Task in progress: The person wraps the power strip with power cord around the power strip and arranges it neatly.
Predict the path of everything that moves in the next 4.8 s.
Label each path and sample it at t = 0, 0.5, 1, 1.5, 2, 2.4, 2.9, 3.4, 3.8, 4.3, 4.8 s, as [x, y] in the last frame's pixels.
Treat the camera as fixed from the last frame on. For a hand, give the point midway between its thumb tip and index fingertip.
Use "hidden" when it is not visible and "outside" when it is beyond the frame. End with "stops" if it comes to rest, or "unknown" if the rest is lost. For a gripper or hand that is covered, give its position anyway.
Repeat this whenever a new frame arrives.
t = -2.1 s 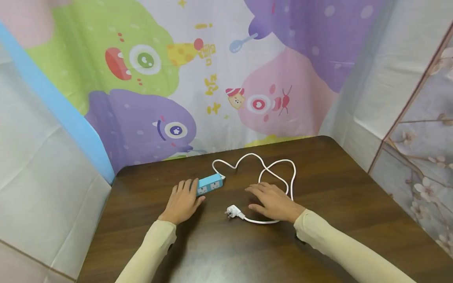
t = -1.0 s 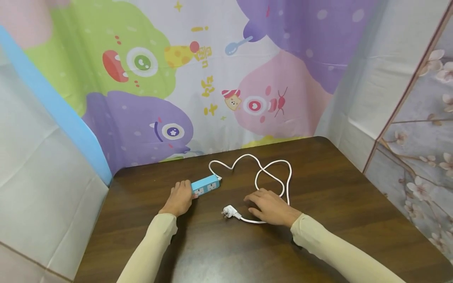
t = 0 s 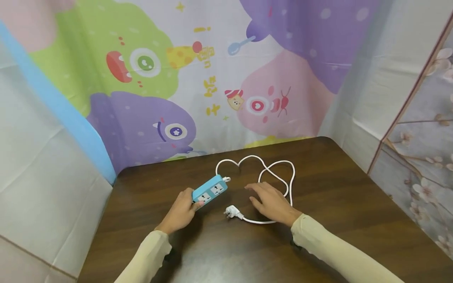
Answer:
blue power strip with white cord: [207, 192] [215, 200] [215, 214] [218, 223] [217, 213] [216, 209] [220, 232] [210, 208] [204, 197] [205, 203] [213, 226]
left hand: [200, 196] [209, 202] [210, 215] [213, 222] [212, 212] [210, 208] [214, 227] [207, 203] [199, 194] [201, 199] [211, 220]
right hand: [245, 190] [234, 184] [230, 189] [230, 193] [227, 189] [235, 188] [231, 201] [220, 189] [224, 194] [229, 204] [231, 204]

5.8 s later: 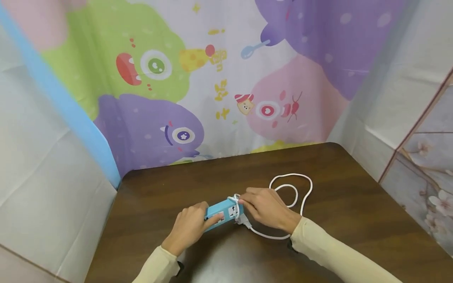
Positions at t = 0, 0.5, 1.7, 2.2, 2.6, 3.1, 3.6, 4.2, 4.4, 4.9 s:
blue power strip with white cord: [220, 214] [216, 207] [228, 222] [238, 241] [236, 230] [234, 226] [232, 221] [227, 211] [227, 210] [231, 209]
left hand: [214, 212] [212, 204] [224, 217] [233, 237] [230, 227] [227, 225] [226, 220] [222, 212] [222, 210] [226, 211]
right hand: [237, 200] [237, 209] [249, 218] [248, 220] [248, 209] [247, 204] [245, 200] [246, 201] [246, 202] [247, 205]

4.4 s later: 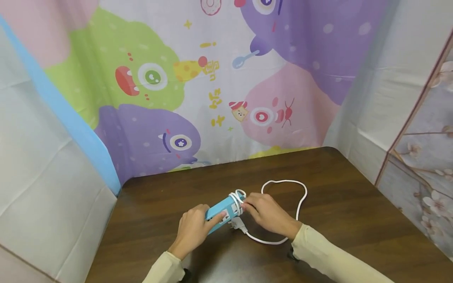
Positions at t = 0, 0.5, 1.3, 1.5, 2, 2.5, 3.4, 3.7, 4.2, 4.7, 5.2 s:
blue power strip with white cord: [222, 212] [224, 212] [223, 211] [223, 211] [223, 213] [236, 246] [232, 222] [227, 215] [225, 208] [224, 203] [228, 221]
left hand: [217, 213] [220, 214] [218, 209] [219, 208] [218, 211] [228, 240] [229, 223] [223, 214] [220, 207] [219, 201] [222, 217]
right hand: [239, 204] [240, 207] [242, 212] [242, 213] [244, 217] [243, 223] [243, 207] [242, 205] [243, 203] [242, 207] [246, 218]

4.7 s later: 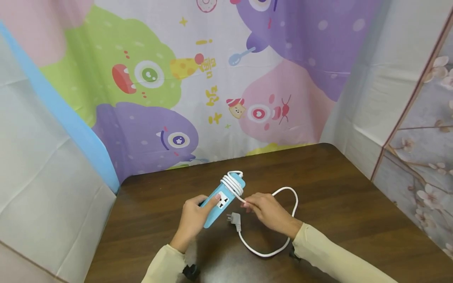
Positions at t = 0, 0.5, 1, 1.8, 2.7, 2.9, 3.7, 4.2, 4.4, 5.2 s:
blue power strip with white cord: [222, 200] [226, 216] [235, 237] [231, 227] [218, 206] [217, 205] [220, 211] [229, 240] [235, 254] [233, 238]
left hand: [217, 198] [220, 212] [228, 234] [227, 226] [213, 204] [212, 202] [215, 207] [225, 233] [228, 247] [228, 237]
right hand: [240, 203] [244, 214] [243, 220] [238, 210] [234, 200] [233, 200] [236, 215] [241, 227] [240, 233] [237, 218]

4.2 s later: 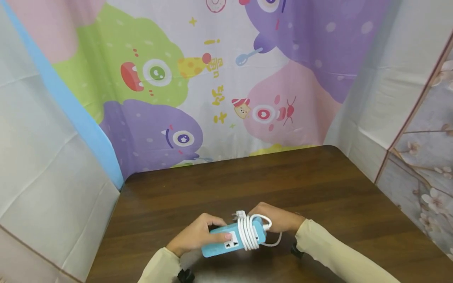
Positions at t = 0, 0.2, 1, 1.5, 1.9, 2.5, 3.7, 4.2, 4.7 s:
blue power strip with white cord: [233, 238] [238, 253] [237, 237] [227, 221] [221, 211] [220, 208] [225, 208] [230, 220] [242, 248]
left hand: [229, 232] [232, 246] [232, 236] [224, 219] [217, 212] [216, 210] [220, 204] [225, 215] [236, 242]
right hand: [245, 226] [243, 232] [241, 217] [239, 205] [235, 204] [235, 206] [240, 215] [244, 222] [240, 226]

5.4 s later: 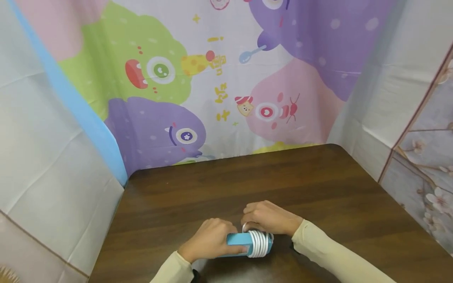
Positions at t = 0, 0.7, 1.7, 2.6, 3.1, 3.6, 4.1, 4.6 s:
blue power strip with white cord: [242, 244] [232, 220] [229, 202] [228, 201] [230, 206] [233, 207] [240, 214] [245, 223]
left hand: [237, 242] [229, 220] [225, 199] [223, 198] [225, 202] [228, 204] [233, 216] [235, 220]
right hand: [242, 225] [234, 207] [239, 198] [240, 202] [242, 204] [243, 209] [246, 213] [247, 202]

